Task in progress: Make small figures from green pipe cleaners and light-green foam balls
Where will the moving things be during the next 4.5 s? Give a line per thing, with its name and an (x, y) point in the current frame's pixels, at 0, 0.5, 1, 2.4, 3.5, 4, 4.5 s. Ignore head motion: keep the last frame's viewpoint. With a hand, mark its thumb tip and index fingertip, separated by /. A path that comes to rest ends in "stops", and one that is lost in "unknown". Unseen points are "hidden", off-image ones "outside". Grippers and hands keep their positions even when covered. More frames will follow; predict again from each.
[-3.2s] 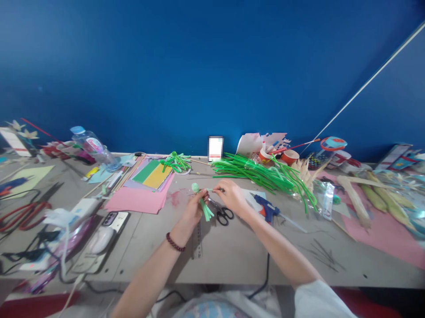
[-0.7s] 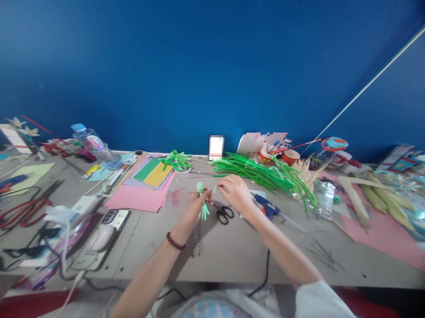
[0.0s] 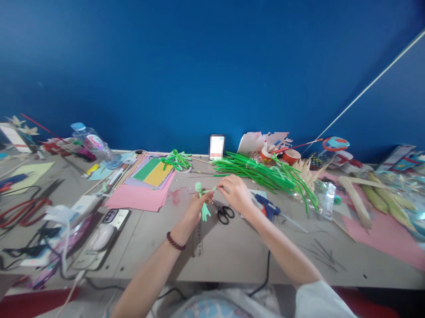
green pipe-cleaner figure with foam ball head: (203, 201) (217, 195) (221, 196) (219, 180) (218, 174) stops
left hand: (214, 192)/(212, 195) (211, 189)/(206, 189) (230, 184)/(228, 180) (217, 177)/(219, 176) (221, 180)/(222, 180) stops
right hand: (218, 186)/(217, 189) (230, 179)/(228, 182) (236, 176)/(232, 180) (223, 186)/(224, 191) (229, 179)/(228, 177) (223, 211)/(225, 210) (226, 182)/(227, 177)

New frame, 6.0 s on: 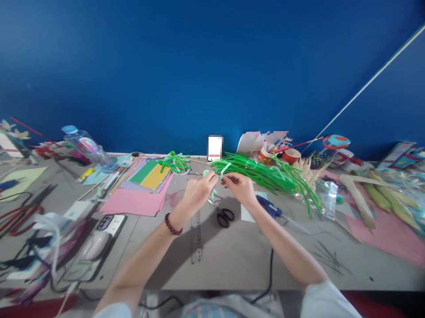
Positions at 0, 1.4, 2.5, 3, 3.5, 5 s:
green pipe-cleaner figure with foam ball head: (213, 183) (214, 188) (215, 192) (215, 191) (212, 195) (217, 184)
left hand: (210, 181)/(214, 183) (218, 181)/(219, 181) (218, 180)/(220, 182) (217, 181)/(219, 182) (221, 180)/(221, 185) (215, 175)/(217, 174)
right hand: (224, 179)/(223, 181) (224, 179)/(224, 180) (232, 174)/(223, 180) (223, 180)/(223, 180) (228, 179)/(223, 181) (225, 219)/(228, 218)

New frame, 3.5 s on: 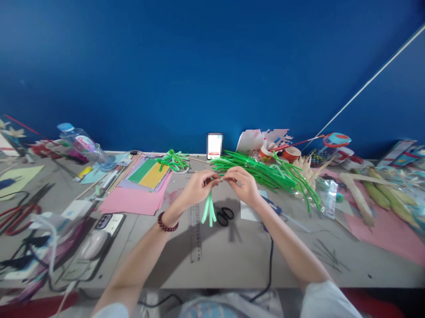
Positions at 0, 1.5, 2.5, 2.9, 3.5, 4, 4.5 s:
green pipe-cleaner figure with foam ball head: (211, 193) (216, 183) (210, 179) (213, 180) (214, 181) (214, 184) (215, 185)
black-handled scissors: (222, 213) (220, 213) (222, 184) (219, 183) stops
left hand: (221, 179)/(220, 184) (214, 174)/(216, 173) (210, 168)/(207, 169) (213, 171)/(210, 171) stops
right hand: (228, 178)/(223, 180) (225, 218)/(228, 216) (220, 187)/(223, 188) (218, 187)/(222, 188) (218, 188)/(221, 191) (218, 188)/(223, 195) (219, 188)/(224, 193)

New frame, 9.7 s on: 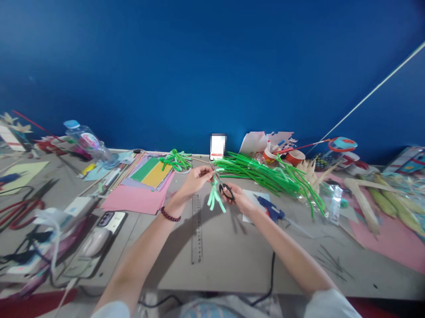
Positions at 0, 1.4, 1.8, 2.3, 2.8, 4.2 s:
green pipe-cleaner figure with foam ball head: (214, 186) (210, 186) (221, 183) (209, 175) (200, 175) (217, 192)
black-handled scissors: (222, 186) (224, 195) stops
left hand: (216, 173)/(214, 175) (214, 170)/(213, 170) (211, 170)/(211, 169) (212, 171)/(211, 172) (203, 179)/(198, 177) (221, 192)/(221, 201)
right hand: (222, 188)/(224, 195) (226, 200)/(228, 198) (225, 200)/(226, 197) (228, 195)/(226, 191) (226, 193)/(226, 194) (221, 189)/(219, 191)

